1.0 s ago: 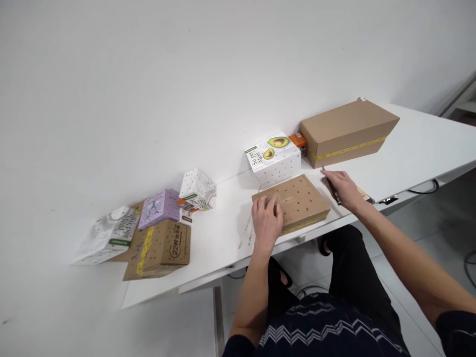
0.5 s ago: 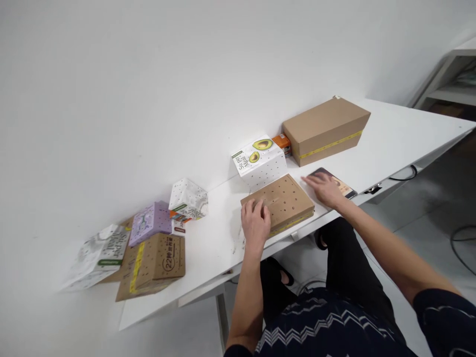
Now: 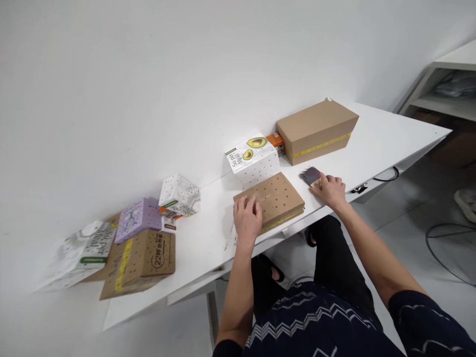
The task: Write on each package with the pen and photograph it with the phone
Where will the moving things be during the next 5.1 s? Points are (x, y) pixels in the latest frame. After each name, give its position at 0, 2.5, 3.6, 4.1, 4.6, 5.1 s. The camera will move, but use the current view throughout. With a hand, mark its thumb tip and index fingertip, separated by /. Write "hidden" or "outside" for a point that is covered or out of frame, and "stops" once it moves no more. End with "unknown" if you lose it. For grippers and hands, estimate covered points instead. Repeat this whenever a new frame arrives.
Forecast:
smartphone with illustrated case: (320, 184) (272, 221) (318, 183) stops
brown dotted box with yellow tape: (270, 202) (270, 202) (270, 202) (267, 205) (249, 164) (248, 137)
right hand: (311, 188)/(319, 174) (279, 206)/(257, 210) (309, 187)/(314, 176) (295, 203)/(294, 199) (281, 172)/(282, 162) unknown

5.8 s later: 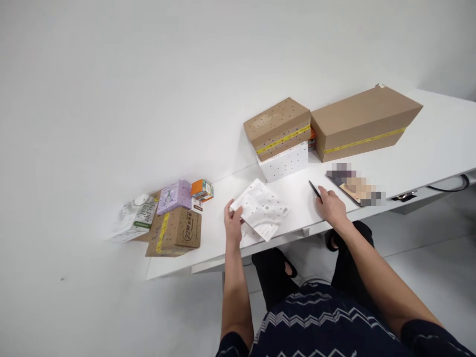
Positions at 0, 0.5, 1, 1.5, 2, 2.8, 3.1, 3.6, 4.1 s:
black pen: (317, 193) (328, 187) (324, 187) (326, 187) (327, 184) (341, 190) (331, 166) (300, 179) (295, 181)
small white Super Meal avocado box: (260, 209) (294, 203) (289, 198) (292, 198) (298, 201) (298, 201) stops
left hand: (240, 207)/(233, 201) (269, 194)/(264, 187) (265, 193)/(259, 186) (276, 204)/(268, 192) (281, 215)/(274, 196) (289, 221)/(291, 221) (301, 206)/(298, 199) (304, 213)/(300, 205) (300, 211)/(300, 203)
right hand: (318, 198)/(319, 187) (328, 195)/(326, 185) (325, 194)/(325, 185) (327, 195)/(325, 183) (321, 189)/(315, 191) (338, 184)/(331, 178) (321, 168)/(310, 168) (286, 183)/(287, 185) (283, 184)/(290, 191)

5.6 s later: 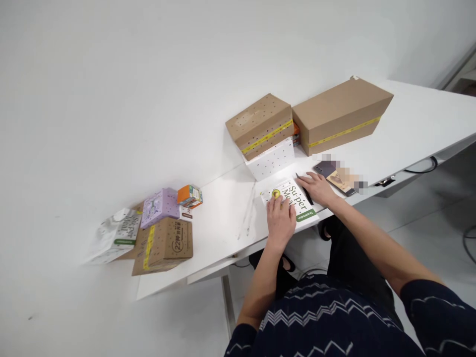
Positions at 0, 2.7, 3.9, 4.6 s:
smartphone with illustrated case: (338, 177) (315, 187) (335, 178) (335, 178)
black pen: (306, 191) hidden (292, 188) (294, 187)
small white Super Meal avocado box: (289, 200) (289, 200) (237, 173) (240, 174)
small orange box: (190, 196) (190, 196) (190, 196) (206, 201)
right hand: (306, 186)/(296, 180) (324, 178)/(299, 180) (295, 197)/(292, 192) (300, 197)/(291, 191)

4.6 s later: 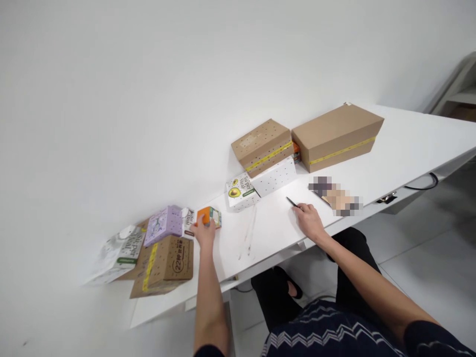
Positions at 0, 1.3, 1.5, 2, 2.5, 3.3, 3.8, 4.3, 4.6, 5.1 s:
black pen: (295, 204) (306, 200) (306, 200) (304, 200) (302, 212) (302, 212) (308, 205) (314, 209) (327, 199) (322, 206)
small orange box: (209, 218) (275, 219) (274, 221) (274, 220) (283, 222) (281, 223) (288, 226) (287, 226) (289, 225) (291, 220)
left hand: (212, 219)/(204, 215) (274, 229)/(261, 216) (277, 233)/(264, 219) (268, 219)/(265, 217) (283, 238)/(280, 226) (280, 225)/(272, 213) (277, 229)/(280, 229) (287, 238)/(275, 222) (292, 237)/(288, 229) (294, 231)/(290, 222)
right hand: (302, 214)/(292, 208) (303, 209)/(297, 202) (303, 209)/(296, 203) (301, 209)/(294, 207) (296, 230)/(291, 217) (295, 223)/(292, 217) (294, 215)/(293, 211) (309, 199)/(308, 194) (319, 199)/(315, 195) (299, 206)/(301, 207)

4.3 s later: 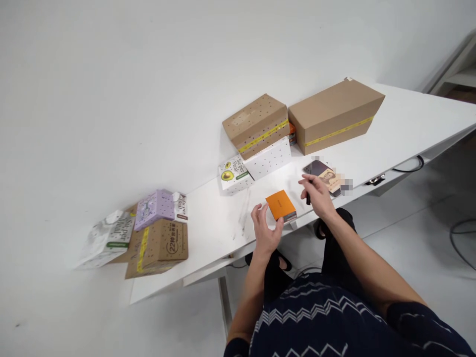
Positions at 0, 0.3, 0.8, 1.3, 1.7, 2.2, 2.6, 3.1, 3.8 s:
black pen: (308, 190) (323, 178) (316, 186) (304, 175) (300, 179) (297, 180) (295, 180) (308, 174) (296, 191)
small orange box: (280, 207) (282, 206) (284, 201) (279, 192) (278, 192) (277, 191) (277, 191) (280, 192) (281, 191)
left hand: (280, 219)/(268, 204) (284, 218)/(281, 210) (287, 212)/(283, 204) (282, 203)/(281, 197) stops
right hand: (303, 181)/(302, 176) (314, 180)/(309, 176) (293, 188)/(295, 189) (283, 183)/(285, 187) (283, 186)/(286, 193) (281, 187)/(286, 194) (281, 188)/(286, 196) (296, 173)/(298, 181) (312, 181)/(321, 169)

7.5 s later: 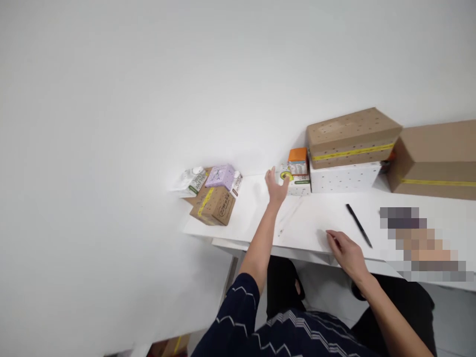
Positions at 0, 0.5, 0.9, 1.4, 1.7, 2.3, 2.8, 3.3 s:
brown box with black 22 print and yellow tape: (213, 205) (216, 206) (267, 220) (319, 215) (321, 218) (324, 217) stops
left hand: (287, 176)/(274, 167) (217, 214)/(204, 204) (257, 237)/(253, 211) (310, 239)/(290, 206) (300, 229)/(297, 221) (309, 241)/(303, 230) (305, 232)/(304, 234) (307, 226)/(300, 214)
right hand: (329, 237)/(326, 233) (328, 238)/(326, 235) (334, 232)/(329, 230) (345, 241)/(346, 225) (344, 240)/(352, 221) (350, 247)/(352, 229) (358, 240)/(359, 222) (354, 233)/(357, 222)

